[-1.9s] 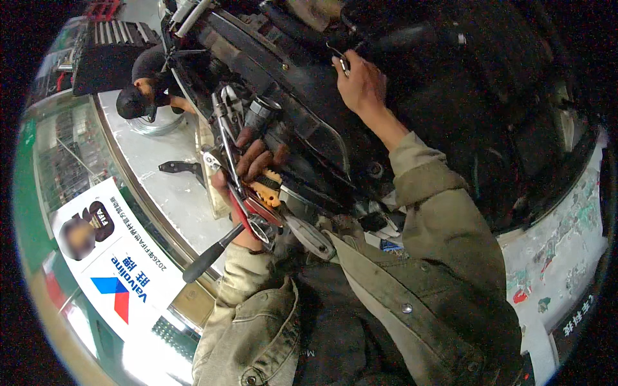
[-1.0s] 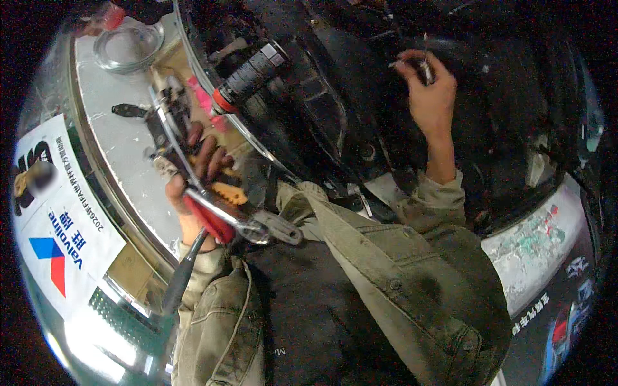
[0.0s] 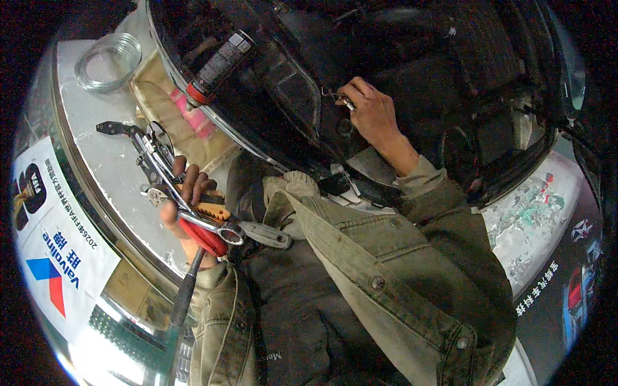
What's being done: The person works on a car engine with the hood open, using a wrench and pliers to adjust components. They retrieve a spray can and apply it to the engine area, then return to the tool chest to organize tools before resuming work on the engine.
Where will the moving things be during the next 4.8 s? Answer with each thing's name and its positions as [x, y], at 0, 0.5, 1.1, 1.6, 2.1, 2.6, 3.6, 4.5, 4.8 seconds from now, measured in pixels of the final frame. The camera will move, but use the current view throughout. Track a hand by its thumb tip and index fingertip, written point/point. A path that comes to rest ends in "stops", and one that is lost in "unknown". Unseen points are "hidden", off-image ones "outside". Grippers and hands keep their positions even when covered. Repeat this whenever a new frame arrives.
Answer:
bundle of hand tools: [182, 205] [175, 208] [172, 202] [173, 199] [174, 199] [172, 194] [165, 177] [166, 175] [168, 173]
metal hose clamp: [343, 99] [345, 93] [343, 85] [339, 81] [334, 82] [326, 84] [304, 77] [304, 74] [298, 73]
silver combination wrench: [196, 219] [194, 222] [191, 216] [195, 213] [191, 207] [187, 205] [174, 187] [178, 185] [180, 183]
small red-handled ratchet: [158, 198] [152, 202] [150, 197] [153, 191] [153, 187] [152, 185] [146, 169] [149, 167] [151, 164]
yellow utility knife: [211, 207] [204, 209] [198, 203] [200, 203] [196, 197] [193, 193] [188, 179] stops
red-handled pliers: [201, 235] [194, 238] [189, 232] [188, 228] [186, 225] [184, 223] [175, 208] [179, 205] [179, 204]
left hand: [160, 216]/[178, 167] [158, 211]/[170, 177] [155, 203]/[169, 170] [158, 200]/[175, 162] [156, 196]/[173, 163] [157, 189]/[174, 163] [153, 171]/[168, 149] [153, 173]/[168, 143] [154, 172]/[171, 144]
right hand: [349, 103]/[342, 93] [355, 97]/[342, 89] [345, 87]/[335, 81] [343, 86]/[337, 76] [337, 84]/[337, 79] [335, 90]/[328, 78] [321, 85]/[306, 71] [306, 77]/[299, 69] [297, 77]/[296, 67]

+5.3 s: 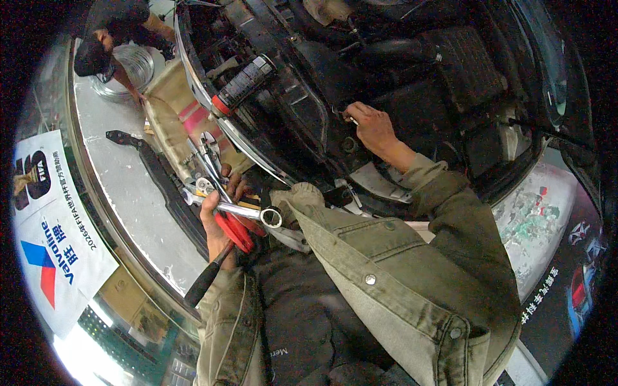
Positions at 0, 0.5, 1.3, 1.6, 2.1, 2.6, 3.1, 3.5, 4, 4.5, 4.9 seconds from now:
bundle of hand tools: [224, 199] [218, 196] [207, 188] [207, 193] [225, 168] [321, 154] [250, 17] outside outside outside outside
metal hose clamp: [349, 117] [344, 114] [352, 95] [295, 138] [298, 162] [412, 153] outside outside outside outside outside
green-handled screwdriver: hidden hidden hidden hidden [296, 178] [405, 184] hidden hidden hidden hidden hidden
silver combination wrench: [238, 209] [234, 206] [218, 196] [216, 195] [236, 171] [332, 161] [250, 20] outside outside hidden hidden
small red-handled ratchet: [206, 187] [201, 184] [186, 173] [190, 177] [218, 149] hidden hidden hidden hidden hidden hidden
yellow utility knife: [248, 204] [242, 201] [228, 186] [226, 195] [232, 165] [336, 159] [271, 18] outside outside outside outside
red-handled pliers: [234, 230] [230, 228] [215, 217] [218, 216] [232, 191] [319, 174] [254, 40] outside outside outside outside
left hand: [213, 193]/[228, 173] [207, 192]/[223, 173] [190, 186]/[208, 160] [196, 186]/[209, 163] [223, 159]/[236, 138] [324, 132]/[333, 118] outside outside outside outside outside
right hand: [360, 121]/[348, 112] [359, 116]/[345, 108] [338, 100]/[342, 100] [277, 143]/[284, 154] [290, 138]/[280, 153] [405, 148]/[398, 160] outside outside outside outside outside

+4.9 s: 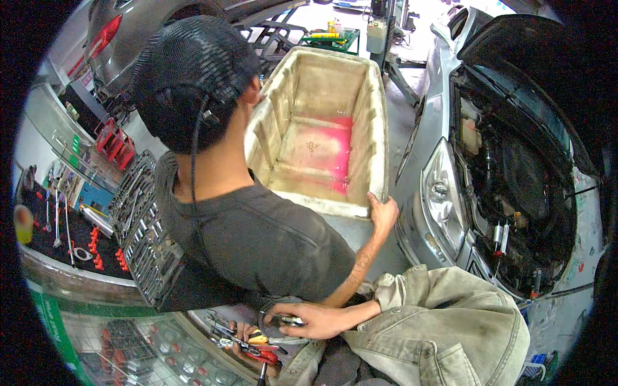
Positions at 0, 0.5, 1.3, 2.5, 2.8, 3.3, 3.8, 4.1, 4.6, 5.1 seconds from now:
bundle of hand tools: [249, 345] [242, 350] [222, 257] [283, 193] [281, 176] [261, 182] [246, 182] [248, 184] [246, 184] [242, 187]
metal hose clamp: [288, 320] [289, 297] hidden [227, 211] [232, 208] [253, 159] [231, 143] [229, 152] [231, 170] [244, 161]
green-handled screwdriver: hidden hidden hidden hidden hidden [262, 157] [239, 141] [239, 144] [244, 168] [259, 158]
small red-handled ratchet: hidden hidden hidden [273, 210] [272, 190] [250, 198] [231, 199] stops
yellow utility knife: [258, 338] [251, 343] [223, 251] [281, 193] [280, 175] [261, 178] [247, 179] [250, 180] [246, 181] [242, 181]
red-handled pliers: [261, 356] [255, 360] [233, 265] [296, 175] [292, 158] [273, 164] [256, 168] [258, 169] [254, 170] [252, 171]
tool chest drawer of pliers: hidden hidden hidden [219, 189] [221, 191] [215, 167] [215, 167] [215, 167] [215, 167] [218, 180]
left hand: [235, 331]/[237, 316] [231, 350]/[224, 335] [212, 236]/[207, 224] [272, 199]/[267, 224] [273, 180]/[269, 203] [250, 188]/[247, 207] [233, 189]/[232, 206] [237, 190]/[237, 208] [235, 193]/[234, 210] [233, 192]/[231, 210]
right hand: [280, 333]/[266, 321] [281, 307]/[278, 305] [254, 192]/[252, 202] [223, 205]/[223, 207] [226, 204]/[227, 205] [244, 159]/[247, 164] [222, 143]/[223, 152] [224, 152]/[223, 163] [228, 170]/[229, 180] [243, 160]/[243, 163]

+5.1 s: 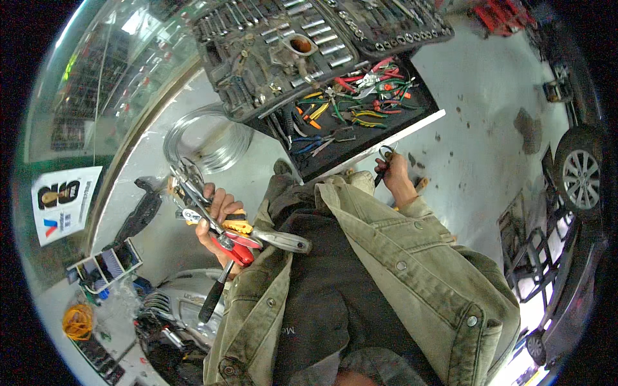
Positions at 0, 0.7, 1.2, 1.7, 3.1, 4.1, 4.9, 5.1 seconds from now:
bundle of hand tools: [220, 228] [219, 240] [220, 254] [224, 233] [224, 214] [254, 173] [256, 177] [242, 178]
metal hose clamp: [386, 153] [333, 88] [349, 102] [361, 134] [245, 60] hidden hidden hidden
green-handled screwdriver: [380, 176] [355, 146] [336, 125] [353, 138] hidden hidden hidden hidden
silver combination wrench: hidden hidden hidden hidden [201, 211] [223, 164] [224, 120] [232, 51]
small red-handled ratchet: [193, 216] [194, 229] [194, 244] [199, 218] [203, 201] [253, 144] [244, 154] [235, 155]
yellow utility knife: [237, 224] [237, 240] [236, 251] [241, 232] [242, 211] [238, 154] [235, 165] [221, 171]
red-handled pliers: [236, 249] [230, 263] [233, 274] [234, 255] [235, 234] [269, 192] [269, 194] [255, 195]
tool chest drawer of pliers: [357, 118] [322, 120] [322, 120] hidden hidden hidden hidden hidden
left hand: [204, 224]/[204, 198] [205, 235]/[209, 209] [206, 243]/[208, 221] [209, 224]/[215, 202] [211, 206]/[217, 184] [260, 153]/[256, 140] [254, 169]/[253, 147] [238, 173]/[239, 149]
right hand: [390, 152]/[385, 151] [333, 84]/[326, 82] [346, 103]/[342, 102] [364, 131]/[351, 127] [239, 68]/[234, 52] [269, 173]/[277, 143] [286, 119]/[292, 141] [282, 82]/[274, 96]

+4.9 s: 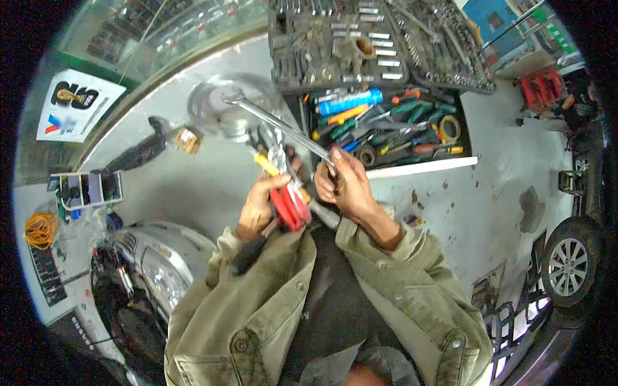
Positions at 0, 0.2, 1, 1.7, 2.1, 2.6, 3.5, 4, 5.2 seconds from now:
bundle of hand tools: [283, 185] [270, 182] [245, 153] [245, 152] [245, 145] [244, 147] [252, 151] [257, 155] [265, 169]
silver combination wrench: [283, 126] [319, 60] outside outside outside stops
small red-handled ratchet: [279, 159] [270, 156] [240, 146] [241, 141] [237, 137] [238, 138] [248, 137] [257, 139] [283, 147]
yellow utility knife: [267, 166] [253, 167] [230, 148] [231, 143] [230, 137] [228, 139] [239, 140] [245, 143] [267, 161]
red-handled pliers: [290, 206] [278, 203] [250, 175] [252, 172] [251, 166] [252, 167] [258, 173] [263, 179] [272, 192]
left hand: [285, 178]/[289, 155] [270, 177]/[276, 152] [243, 152]/[250, 139] [244, 147]/[248, 134] [243, 140]/[248, 130] [244, 143]/[248, 132] [252, 144]/[257, 132] [260, 151]/[267, 133] [271, 158]/[279, 139]
right hand: [339, 149]/[335, 170] [353, 117]/[338, 125] [357, 10]/[350, 6] [366, 12]/[362, 8] [369, 27]/[365, 8] [372, 28]/[366, 9] [359, 23]/[360, 14] [357, 20]/[358, 14] [296, 173]/[289, 140]

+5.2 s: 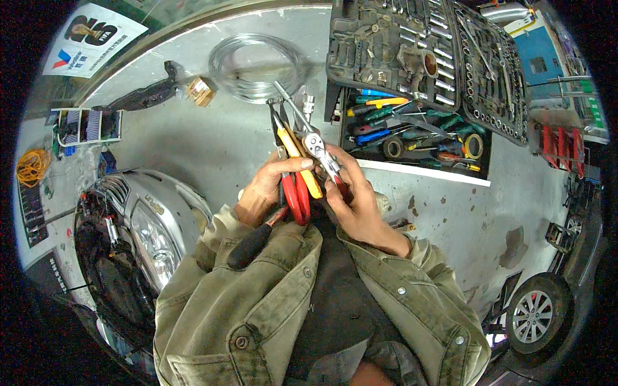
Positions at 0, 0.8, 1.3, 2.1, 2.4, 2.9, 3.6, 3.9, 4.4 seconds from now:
bundle of hand tools: [295, 169] [339, 84] [335, 26] [369, 20] [369, 27] [365, 32] [364, 52] [355, 51] [340, 43]
small red-handled ratchet: [320, 152] [393, 81] [400, 30] hidden hidden hidden [398, 24] stops
yellow utility knife: [298, 161] [339, 83] [339, 19] [380, 10] [386, 21] [472, 144] hidden hidden hidden
red-handled pliers: [296, 196] [326, 110] [323, 36] [368, 33] [370, 39] [363, 42] [363, 62] [366, 55] [428, 160]
left hand: [306, 162]/[314, 138] [351, 79]/[361, 77] [344, 13]/[358, 15] [384, 8]/[389, 16] [386, 16]/[392, 24] [382, 23]/[391, 26] [384, 47]/[384, 54] [365, 33]/[380, 49] [351, 22]/[359, 33]
right hand: [329, 185]/[329, 148] [379, 104]/[383, 108] [390, 52]/[396, 59] [383, 21]/[398, 19] [393, 36]/[400, 41] [466, 149]/[454, 154] [353, 68]/[379, 71] [357, 61]/[373, 68] [427, 162]/[421, 153]

